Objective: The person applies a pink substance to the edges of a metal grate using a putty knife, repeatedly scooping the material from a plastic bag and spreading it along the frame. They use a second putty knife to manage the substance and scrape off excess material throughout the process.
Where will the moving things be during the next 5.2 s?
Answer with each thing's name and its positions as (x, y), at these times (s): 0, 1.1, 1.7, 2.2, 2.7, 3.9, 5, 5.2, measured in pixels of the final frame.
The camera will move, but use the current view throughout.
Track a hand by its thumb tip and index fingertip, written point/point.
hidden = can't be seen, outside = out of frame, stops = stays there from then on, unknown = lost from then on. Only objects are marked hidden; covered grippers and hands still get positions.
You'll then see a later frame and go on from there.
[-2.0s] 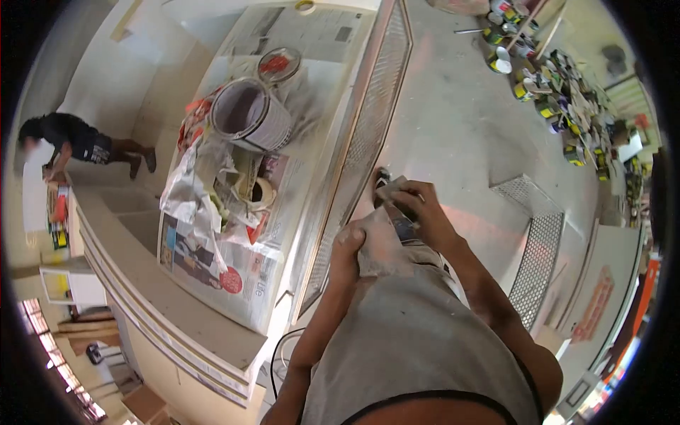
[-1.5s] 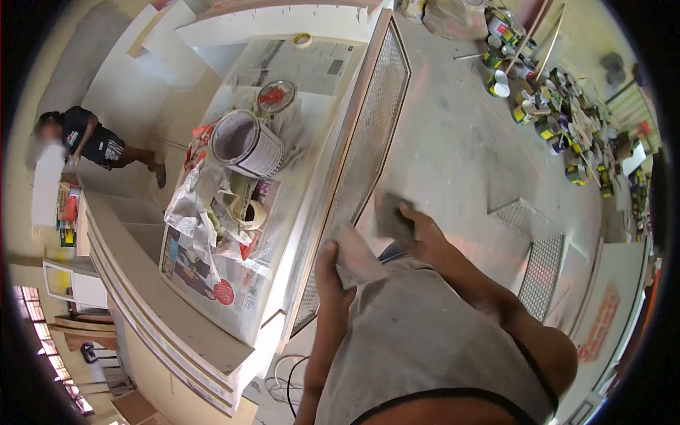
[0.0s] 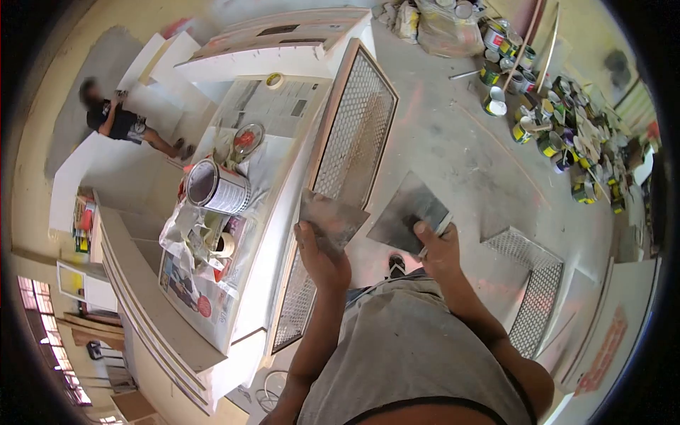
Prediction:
dark metal putty knife: (411, 216) (440, 209) (500, 154) (444, 202) (464, 184) hidden (268, 138) (291, 120)
gray putty-smeared putty knife: (331, 221) (385, 214) (427, 236) (378, 200) (370, 229) (207, 267) (230, 153) (246, 134)
left hand: (301, 227)/(309, 210) (360, 208)/(370, 204) (421, 228)/(427, 228) (361, 199)/(376, 200) (349, 225)/(361, 227) (193, 271)/(201, 264) (216, 158)/(225, 163) (231, 136)/(241, 139)
right hand: (416, 222)/(411, 215) (443, 219)/(444, 223) (497, 183)/(505, 163) (445, 208)/(448, 198) (480, 192)/(481, 181) (208, 241)/(216, 248) (274, 134)/(275, 138) (293, 124)/(296, 125)

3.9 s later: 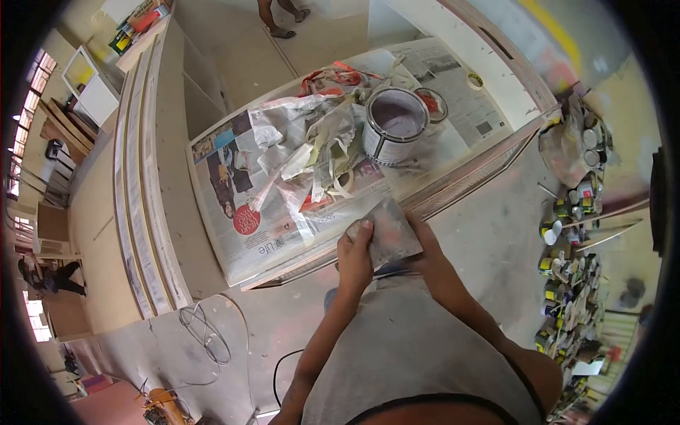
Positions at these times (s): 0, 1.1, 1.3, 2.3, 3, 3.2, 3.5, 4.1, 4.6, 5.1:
dark metal putty knife: hidden (522, 175) (542, 184) (546, 195) (517, 243) (518, 206) (480, 114) (389, 112) (402, 108) (405, 79)
gray putty-smeared putty knife: (388, 233) (497, 153) (513, 151) (538, 169) (505, 186) (476, 190) (435, 188) (414, 173) (367, 161) (368, 147)
left hand: (360, 222)/(368, 216) (486, 141)/(484, 152) (507, 140)/(503, 147) (537, 157)/(532, 161) (502, 173)/(496, 184) (470, 170)/(466, 185) (432, 177)/(427, 178) (408, 166)/(388, 155) (348, 163)/(355, 156) (350, 143)/(354, 139)
right hand: (413, 205)/(404, 214) (531, 181)/(526, 182) (545, 192)/(543, 192) (543, 205)/(550, 191) (521, 240)/(516, 247) (523, 210)/(517, 218) (488, 121)/(483, 114) (405, 112)/(401, 111) (417, 105)/(410, 100) (420, 80)/(410, 74)

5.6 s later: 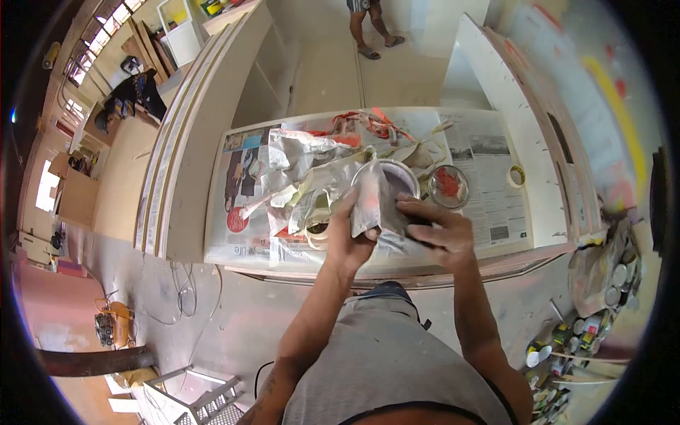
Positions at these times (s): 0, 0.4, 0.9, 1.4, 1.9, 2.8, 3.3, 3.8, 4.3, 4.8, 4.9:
dark metal putty knife: (397, 212) (444, 200) (452, 291) (435, 298) (466, 198) (498, 220) (481, 274) (435, 352) (339, 380) (300, 407) (291, 408)
gray putty-smeared putty knife: (369, 202) (408, 233) (406, 278) (410, 320) (407, 295) (466, 229) (454, 245) (419, 337) (288, 388) stops
left hand: (352, 189)/(366, 185) (388, 206)/(403, 202) (391, 254)/(407, 246) (392, 305)/(398, 299) (394, 284)/(401, 278) (457, 215)/(465, 217) (436, 245)/(441, 236) (350, 358)/(357, 346) (273, 376)/(293, 371) (275, 381)/(289, 377) (274, 384)/(287, 379)
right hand: (415, 237)/(407, 226) (458, 223)/(446, 212) (439, 283)/(447, 265) (451, 294)/(442, 286) (472, 206)/(469, 198) (508, 240)/(500, 225) (502, 270)/(495, 261) (447, 351)/(444, 334) (342, 391)/(326, 385) (306, 421)/(294, 416) (301, 424)/(290, 418)

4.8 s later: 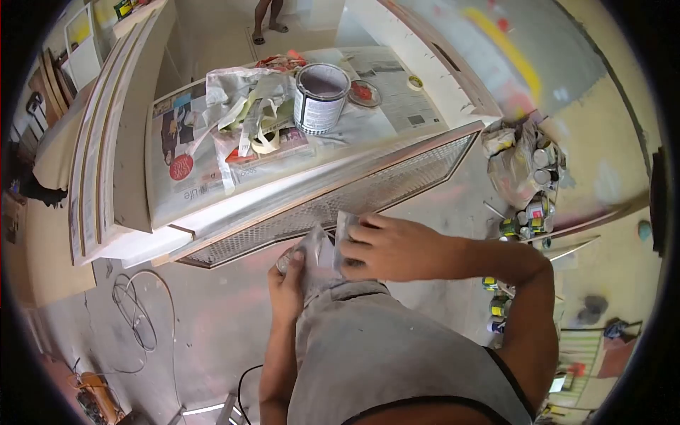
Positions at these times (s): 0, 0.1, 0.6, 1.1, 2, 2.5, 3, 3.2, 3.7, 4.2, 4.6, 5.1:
dark metal putty knife: (348, 242) (340, 251) (362, 258) (371, 244) (370, 245) (339, 258) (337, 267) (338, 286) (357, 266) (366, 287) (368, 237) (349, 252)
gray putty-smeared putty knife: (313, 258) (314, 257) (327, 253) (306, 233) (319, 268) (309, 274) (292, 279) (305, 282) (291, 251) (306, 267) (318, 267) (314, 274)
left hand: (297, 254)/(307, 248) (299, 254)/(308, 248) (306, 242)/(324, 231) (276, 243)/(283, 226) (297, 261)/(311, 252) (296, 270)/(307, 256) (268, 275)/(282, 261) (278, 270)/(302, 252) (265, 266)/(268, 243) (283, 265)/(295, 252) (291, 260)/(305, 249) (296, 271)/(305, 256)
right hand: (366, 264)/(349, 264) (364, 271)/(347, 268) (369, 269)/(357, 266) (390, 233)/(377, 217) (388, 260)/(367, 257) (373, 279)/(356, 280) (355, 289)/(330, 296) (343, 304)/(332, 303) (382, 247)/(364, 233) (371, 284)/(367, 274) (382, 248)/(363, 235) (380, 276)/(362, 273)

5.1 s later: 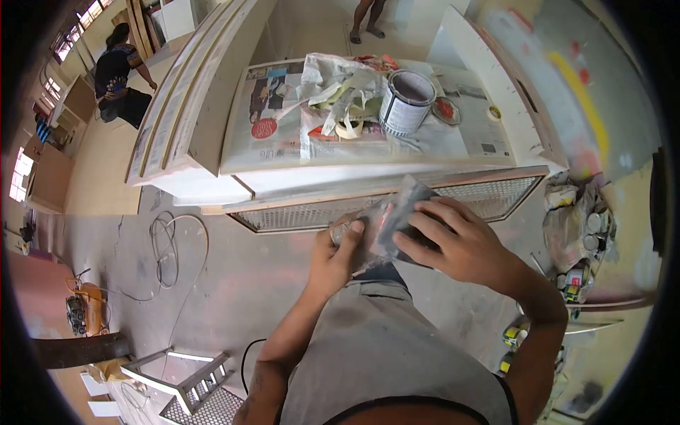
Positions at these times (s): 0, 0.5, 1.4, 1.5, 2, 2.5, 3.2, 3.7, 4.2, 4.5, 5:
dark metal putty knife: (406, 217) (396, 223) (393, 258) (389, 254) (408, 229) (392, 247) (432, 238) (423, 220) (413, 203) (418, 197) (388, 210)
gray putty-smeared putty knife: (369, 232) (360, 233) (351, 238) (356, 238) (352, 203) (363, 217) (367, 214) (371, 214) (370, 198) (339, 177) (355, 164)
left hand: (355, 221)/(365, 216) (353, 225)/(361, 218) (326, 219)/(349, 208) (334, 220)/(361, 210) (324, 208)/(333, 189) (342, 201)/(361, 199) (345, 195)/(360, 192) (341, 199)/(353, 196) (360, 221)/(376, 197) (331, 184)/(339, 173) (357, 146)/(349, 155)
right hand: (425, 247)/(412, 237) (418, 251)/(403, 241) (395, 279)/(383, 273) (386, 269)/(379, 256) (426, 224)/(420, 209) (393, 254)/(395, 241) (439, 216)/(424, 207) (407, 226)/(403, 217) (420, 224)/(419, 198) (427, 198)/(417, 194) (392, 210)/(390, 210)

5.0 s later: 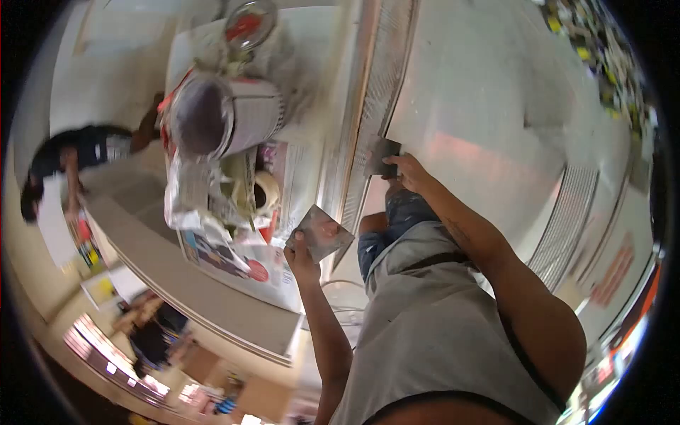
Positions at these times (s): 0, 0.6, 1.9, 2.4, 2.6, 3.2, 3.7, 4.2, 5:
dark metal putty knife: (384, 159) (375, 135) (361, 129) (367, 130) (364, 130) (361, 129) (360, 130) (367, 128) (378, 152)
gray putty-smeared putty knife: (320, 234) (306, 175) (293, 182) (306, 173) (291, 180) (300, 175) (297, 176) (295, 175) (290, 176)
left hand: (295, 231)/(306, 236) (307, 174)/(291, 166) (295, 183)/(278, 172) (312, 168)/(288, 158) (297, 178)/(274, 169) (306, 175)/(286, 159) (306, 173)/(284, 166) (294, 160)/(284, 166) (292, 171)/(275, 161)
right hand: (386, 156)/(383, 154) (377, 142)/(378, 139) (360, 145)/(369, 129) (368, 145)/(374, 133) (364, 145)/(372, 132) (360, 146)/(370, 133) (360, 148)/(368, 134) (366, 146)/(374, 133) (375, 162)/(379, 145)

